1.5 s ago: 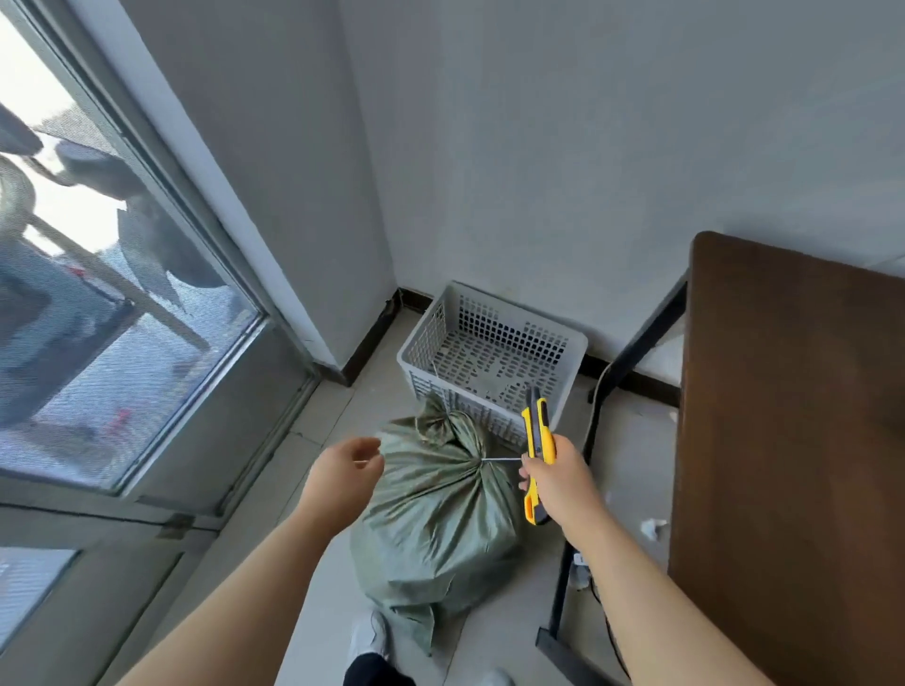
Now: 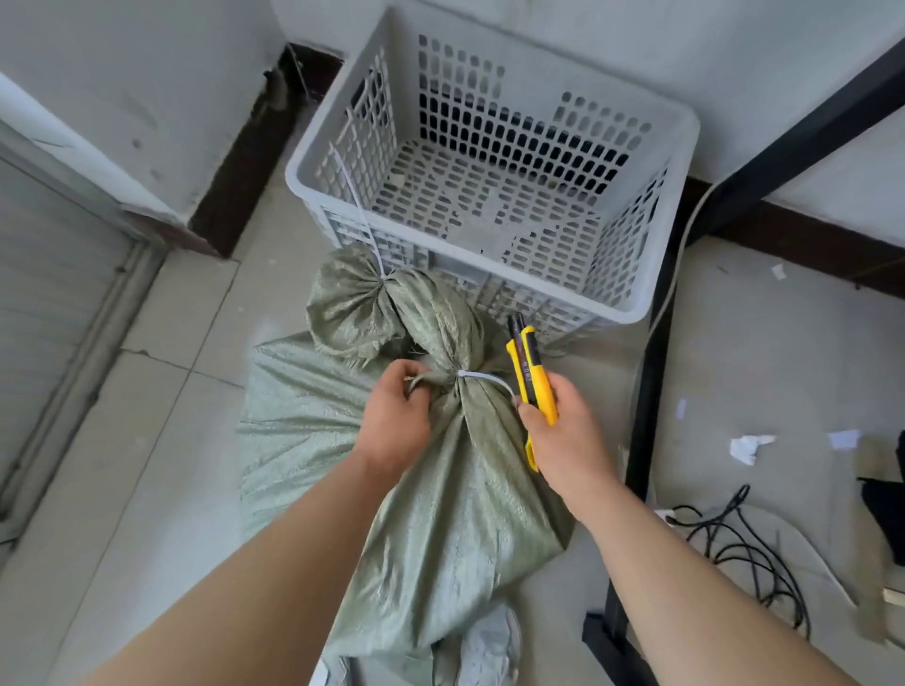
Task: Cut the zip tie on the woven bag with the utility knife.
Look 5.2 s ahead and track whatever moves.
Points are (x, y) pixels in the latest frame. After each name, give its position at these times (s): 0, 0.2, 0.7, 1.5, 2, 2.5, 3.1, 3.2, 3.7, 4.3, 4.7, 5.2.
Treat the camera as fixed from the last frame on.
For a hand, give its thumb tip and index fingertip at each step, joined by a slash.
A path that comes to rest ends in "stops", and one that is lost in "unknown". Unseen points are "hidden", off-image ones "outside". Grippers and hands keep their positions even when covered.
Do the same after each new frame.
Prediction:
yellow and black utility knife: (532, 385) (499, 382) (469, 385) (446, 310) (491, 363) (516, 426) (532, 431) (531, 433) (530, 440) (526, 431) stops
green woven bag: (417, 474) (387, 483) (360, 489) (363, 485) (373, 482) (389, 476) (401, 482) (400, 485) (394, 491) stops
white zip tie: (481, 376) (481, 376) (391, 397) (433, 434) (439, 427) (442, 418) (445, 415) (444, 417) (455, 437) (451, 431) (447, 430) (416, 442)
white zip tie: (362, 215) (362, 215) (350, 209) (336, 192) (317, 228) (330, 250) (319, 246) (317, 245) (314, 248) (310, 245) (309, 239) (312, 247)
left hand: (424, 382)/(436, 381) (388, 381)/(395, 380) (384, 404)/(382, 385) (397, 408)/(391, 334) (402, 414)/(380, 342) (426, 404)/(396, 362) (429, 400)/(405, 372) (426, 398)/(408, 373) (416, 393)/(402, 373) (413, 387)/(395, 366) (404, 387)/(392, 367) (403, 381)/(396, 371)
right hand: (523, 403)/(520, 376) (477, 392)/(480, 377) (451, 398)/(446, 392) (422, 330)/(432, 328) (489, 348)/(488, 401) (523, 457)/(523, 411) (536, 454)/(537, 412) (537, 452)/(538, 410) (534, 462)/(531, 425) (528, 451)/(525, 421) (527, 451)/(525, 435) (521, 453)/(524, 413)

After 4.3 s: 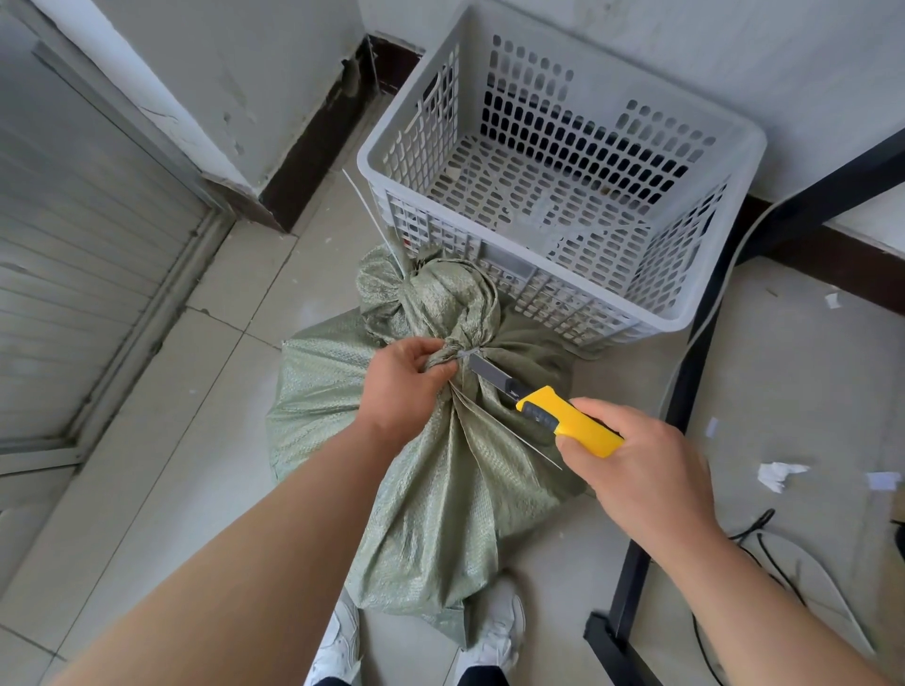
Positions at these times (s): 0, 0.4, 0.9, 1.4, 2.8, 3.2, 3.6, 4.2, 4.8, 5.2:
yellow and black utility knife: (561, 416) (556, 414) (555, 416) (561, 411) (543, 400) (546, 405) (548, 408) (547, 405) (561, 406) (559, 415)
white zip tie: (485, 413) (481, 411) (451, 418) (448, 418) (460, 343) (467, 339) (465, 337) (467, 335) (474, 337) (472, 349)
white zip tie: (376, 223) (376, 218) (377, 226) (377, 227) (367, 234) (360, 253) (329, 293) (336, 291) (344, 277) (345, 285)
left hand: (457, 364)/(441, 344) (448, 364)/(438, 345) (448, 358)/(441, 348) (448, 360)/(443, 348) (451, 349)/(442, 350) (459, 345)/(439, 345) (460, 343)/(440, 369) (466, 345)/(444, 372) (467, 346)/(481, 308) (469, 357)/(470, 353)
right hand: (562, 434)/(561, 407) (561, 434)/(559, 420) (554, 436)/(561, 400) (560, 434)/(563, 399) (543, 416)/(566, 385) (541, 424)/(573, 409) (545, 431)/(576, 412) (538, 422)/(562, 408) (553, 423)/(566, 390) (554, 428)/(571, 401)

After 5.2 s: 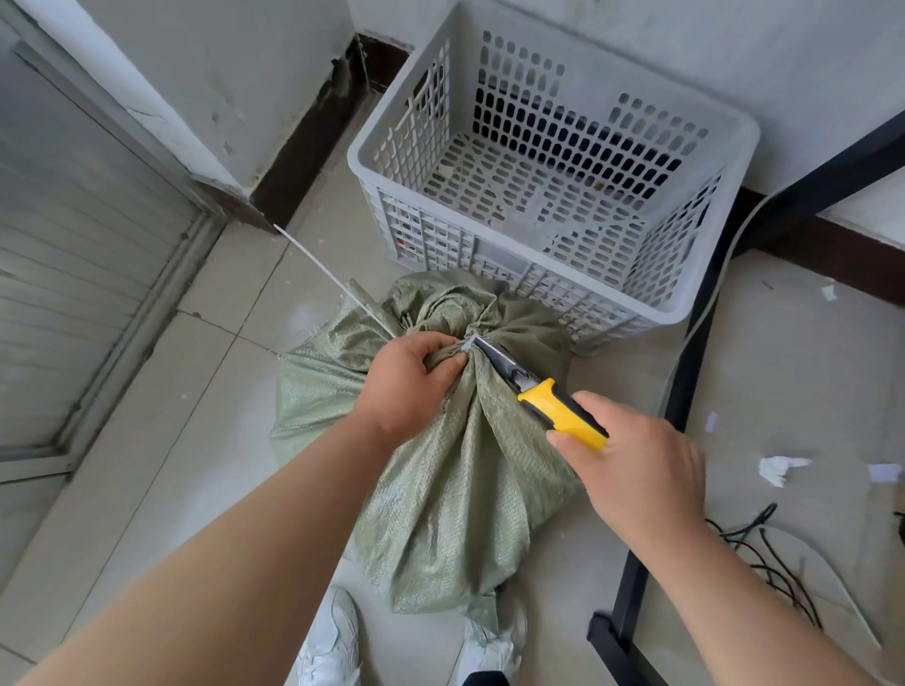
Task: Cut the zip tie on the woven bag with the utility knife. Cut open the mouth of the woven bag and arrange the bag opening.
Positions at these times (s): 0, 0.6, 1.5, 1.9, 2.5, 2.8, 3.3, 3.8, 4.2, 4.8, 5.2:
yellow and black utility knife: (556, 409) (559, 412) (517, 388) (530, 400) (543, 398) (536, 399) (565, 346) (557, 221) (544, 241) (577, 198) (571, 196)
green woven bag: (436, 446) (437, 448) (437, 452) (440, 453) (443, 453) (444, 452) (428, 445) (410, 422) stops
white zip tie: (467, 344) (467, 354) (446, 329) (448, 341) (460, 353) (447, 347) (434, 384) (403, 398) outside hidden hidden
white zip tie: (335, 280) (334, 291) (322, 299) (331, 280) (350, 278) (340, 281) (209, 284) (334, 31) (343, 36) (318, 167) (351, 227)
left hand: (464, 352)/(465, 348) (456, 363)/(466, 360) (453, 367)/(460, 364) (449, 372)/(457, 373) (462, 375)/(459, 389) (436, 370)/(442, 377) (449, 324)/(441, 334) (419, 239)/(356, 289) (443, 188)/(465, 191) (460, 270)/(448, 149) (481, 298)/(467, 203)
right hand: (551, 422)/(569, 394) (557, 422)/(571, 395) (507, 400)/(543, 419) (522, 408)/(559, 427) (530, 404)/(572, 428) (538, 400)/(581, 428) (547, 342)/(564, 380) (472, 259)/(519, 260) (472, 291)/(502, 263) (497, 216)/(516, 198) (501, 213)/(531, 225)

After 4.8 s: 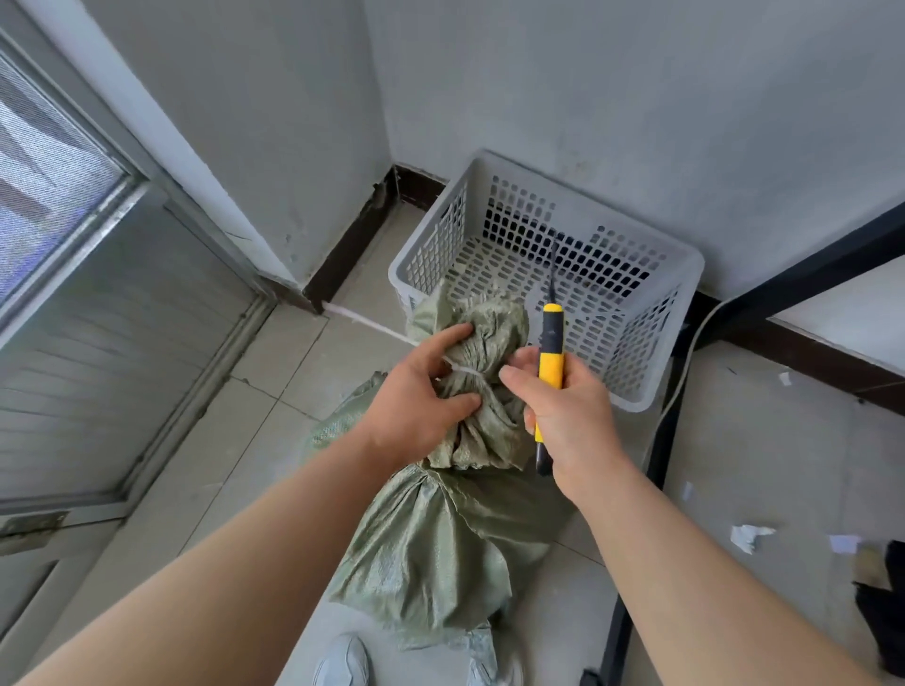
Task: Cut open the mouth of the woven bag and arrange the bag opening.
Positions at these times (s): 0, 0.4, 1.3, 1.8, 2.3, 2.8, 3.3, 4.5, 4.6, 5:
yellow and black utility knife: (550, 361) (549, 352) (549, 426) (552, 426) (547, 413) (536, 412) (528, 414) (508, 392) (511, 329) (553, 398)
green woven bag: (450, 488) (448, 492) (445, 496) (452, 498) (456, 499) (454, 502) (449, 503) (446, 506) (415, 491) (443, 498)
white zip tie: (396, 334) (411, 366) (336, 367) (346, 365) (351, 385) (354, 364) (347, 380) (335, 363) (409, 386) (340, 376)
left hand: (478, 396)/(473, 321) (491, 415)/(485, 359) (456, 386)/(434, 373) (469, 386)/(448, 367) (463, 375)/(452, 369) (457, 378)/(450, 376) (447, 382)/(442, 381) (436, 369)/(435, 372) (493, 438)/(500, 435) (434, 388)/(425, 347)
right hand: (503, 368)/(514, 357) (505, 359)/(524, 367) (542, 443)/(544, 431) (549, 435)/(564, 440) (538, 416)/(548, 377) (542, 448)/(553, 401) (510, 430)/(519, 402) (500, 394)/(513, 386) (493, 348)/(516, 378) (513, 412)/(547, 433)

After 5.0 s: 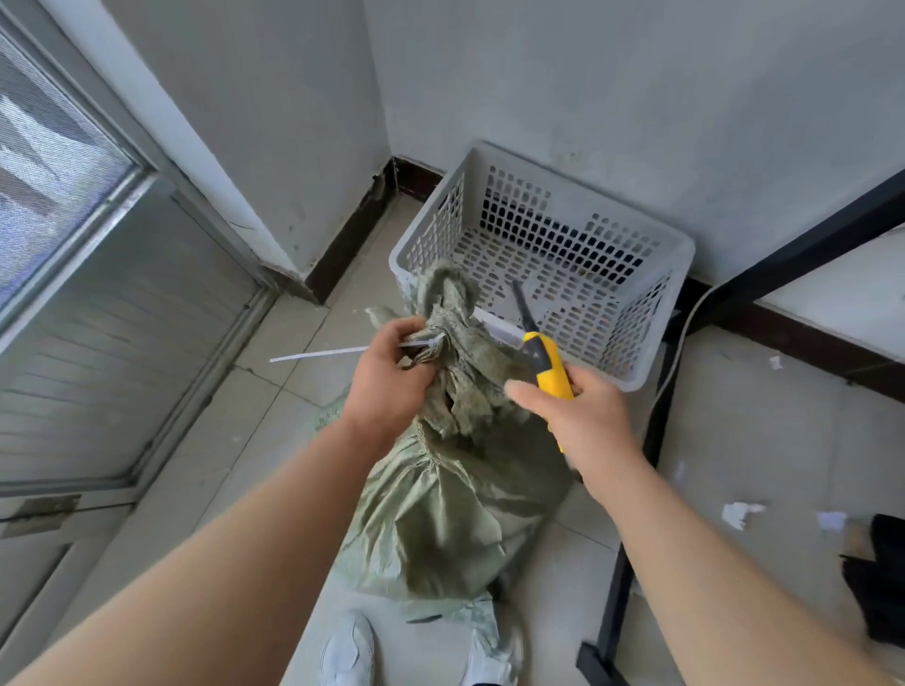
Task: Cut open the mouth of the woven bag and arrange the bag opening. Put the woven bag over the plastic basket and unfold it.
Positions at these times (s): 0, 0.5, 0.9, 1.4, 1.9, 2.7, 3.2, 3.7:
yellow and black utility knife: (547, 368) (606, 350) (561, 362) (554, 368) outside (566, 537) (524, 508) (590, 450)
green woven bag: (445, 467) (445, 440) (422, 444) (414, 454) (445, 513) (445, 513) (426, 467) (429, 465)
white zip tie: (346, 351) (262, 340) (211, 351) (253, 352) hidden hidden hidden hidden
left hand: (436, 362)/(427, 323) (372, 324)/(371, 325) (294, 362)/(295, 350) (327, 373)/(319, 360) (500, 289)/(514, 315) (346, 507)/(352, 522) (356, 484)/(356, 471) (326, 411)/(325, 419)
right hand: (511, 381)/(543, 401) (566, 363)/(577, 355) (527, 377)/(537, 369) (524, 366)/(530, 371) outside (548, 557)/(548, 524) (498, 497)/(512, 508) (566, 436)/(567, 443)

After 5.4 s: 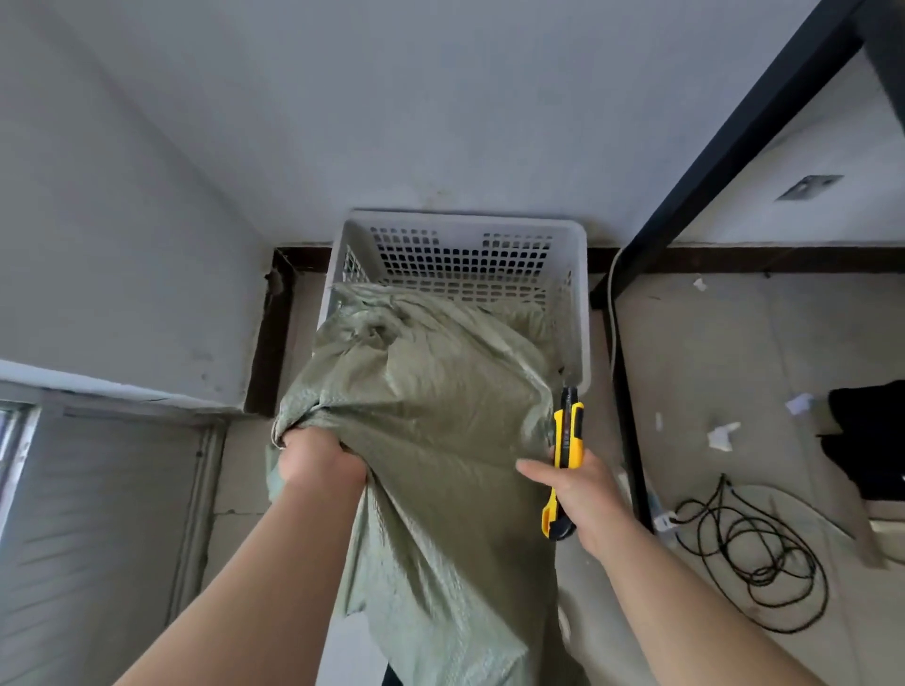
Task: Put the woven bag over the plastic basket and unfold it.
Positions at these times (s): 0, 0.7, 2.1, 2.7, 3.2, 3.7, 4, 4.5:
yellow and black utility knife: (564, 460) (583, 473) (613, 288) (573, 320) (565, 317) (584, 301) (588, 309) (640, 309)
green woven bag: (445, 467) (419, 505) (441, 360) (430, 340) (422, 326) (426, 324) (426, 336) (432, 370)
left hand: (338, 425)/(315, 439) (261, 417)/(264, 408) (312, 260)/(313, 246) unknown
right hand: (515, 464)/(541, 456) (540, 476)/(557, 476) (583, 299)/(590, 287) (517, 346)/(540, 342) (526, 334)/(543, 331) (549, 310)/(560, 306) (550, 315)/(565, 312) (587, 322)/(609, 315)

